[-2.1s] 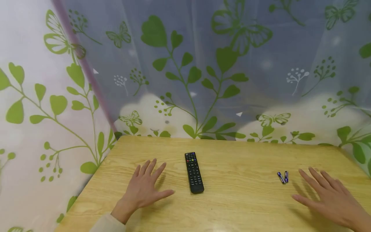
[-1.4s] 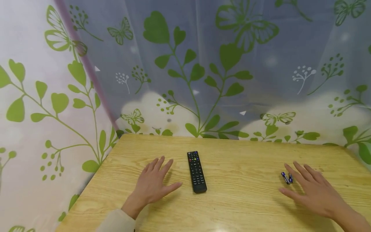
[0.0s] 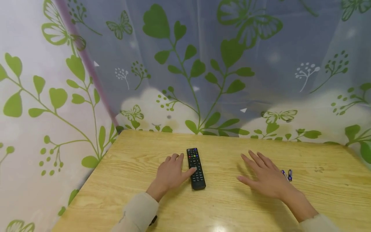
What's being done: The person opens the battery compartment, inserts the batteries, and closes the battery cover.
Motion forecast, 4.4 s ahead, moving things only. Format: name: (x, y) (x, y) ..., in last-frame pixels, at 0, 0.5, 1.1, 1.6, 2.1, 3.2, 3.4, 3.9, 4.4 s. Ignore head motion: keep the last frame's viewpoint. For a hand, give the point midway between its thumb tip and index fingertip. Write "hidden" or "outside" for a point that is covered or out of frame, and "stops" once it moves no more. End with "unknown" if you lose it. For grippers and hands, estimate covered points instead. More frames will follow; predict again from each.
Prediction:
black remote control: (196, 169) (196, 169) (196, 168) (195, 168) (193, 167) (198, 158) stops
left hand: (189, 159) (193, 159) (197, 163) (197, 160) (196, 160) (200, 148) (202, 146) stops

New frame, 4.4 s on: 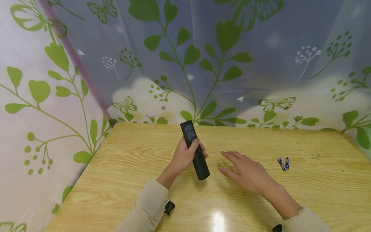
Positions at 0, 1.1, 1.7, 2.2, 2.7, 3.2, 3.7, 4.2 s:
left hand: (198, 136) (203, 139) (202, 140) (205, 143) (205, 144) (205, 144) (201, 140) (193, 138)
right hand: (219, 158) (208, 160) (205, 161) (204, 162) (203, 162) (205, 163) (205, 160) (203, 159)

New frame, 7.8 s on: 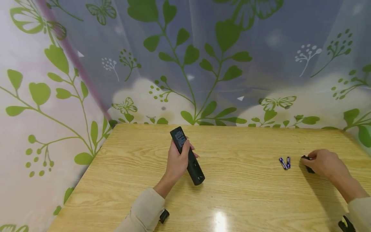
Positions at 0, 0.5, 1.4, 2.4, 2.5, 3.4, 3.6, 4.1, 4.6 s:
blue and silver battery: (283, 164) (283, 164) hidden (262, 159) (254, 158) (200, 173) (199, 173) (197, 175) (197, 171)
right hand: (299, 157) (296, 152) (272, 158) (256, 153) (248, 152) (198, 167) stops

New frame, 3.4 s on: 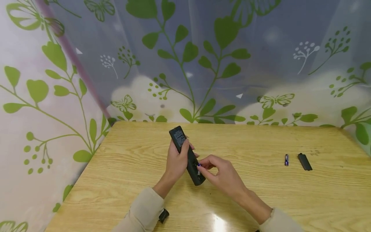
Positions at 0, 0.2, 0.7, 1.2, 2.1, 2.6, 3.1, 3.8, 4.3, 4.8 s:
black remote control: (187, 155) (188, 156) (186, 156) (187, 152) (184, 150) (185, 150) (182, 149) (181, 150) stops
blue and silver battery: (199, 170) (198, 170) (196, 172) (197, 168) (194, 164) (195, 166) (191, 164) (191, 166) stops
left hand: (188, 137) (189, 137) (187, 137) (188, 133) (185, 131) (184, 131) (182, 131) (181, 132) stops
right hand: (197, 165) (196, 166) (193, 167) (194, 165) (196, 165) (233, 149) (278, 145) (279, 155) (278, 154) (274, 152)

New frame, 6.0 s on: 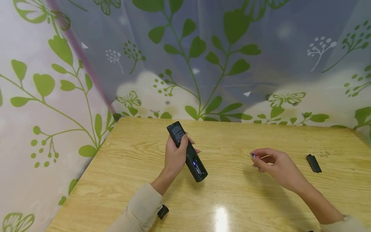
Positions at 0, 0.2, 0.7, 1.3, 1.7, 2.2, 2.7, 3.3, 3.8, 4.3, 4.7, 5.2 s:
blue and silver battery: (254, 159) (247, 159) (220, 162) (204, 165) (204, 168) (204, 169) (201, 168) (202, 168) (203, 168) (204, 169) (202, 170) (199, 167)
left hand: (187, 133) (188, 133) (190, 133) (189, 132) (189, 133) (189, 134) (187, 132) (188, 131) (190, 132) (192, 132) (192, 127) (186, 125)
right hand: (249, 154) (240, 155) (219, 161) (204, 166) (203, 169) (204, 170) (204, 170) (206, 168) (207, 171) (208, 172) (207, 173) (222, 162)

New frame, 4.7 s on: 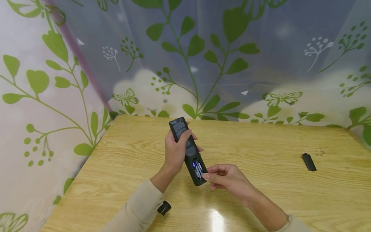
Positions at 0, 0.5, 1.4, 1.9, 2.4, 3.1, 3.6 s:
black remote control: (188, 151) (184, 149) (181, 151) stops
black battery cover: (309, 162) (309, 162) (309, 162) (307, 164) (283, 156) (205, 161) (196, 166)
left hand: (190, 125) (184, 124) (180, 126) stops
right hand: (204, 172) (220, 161) (298, 154) (297, 156) (272, 148) (202, 155) (194, 162)

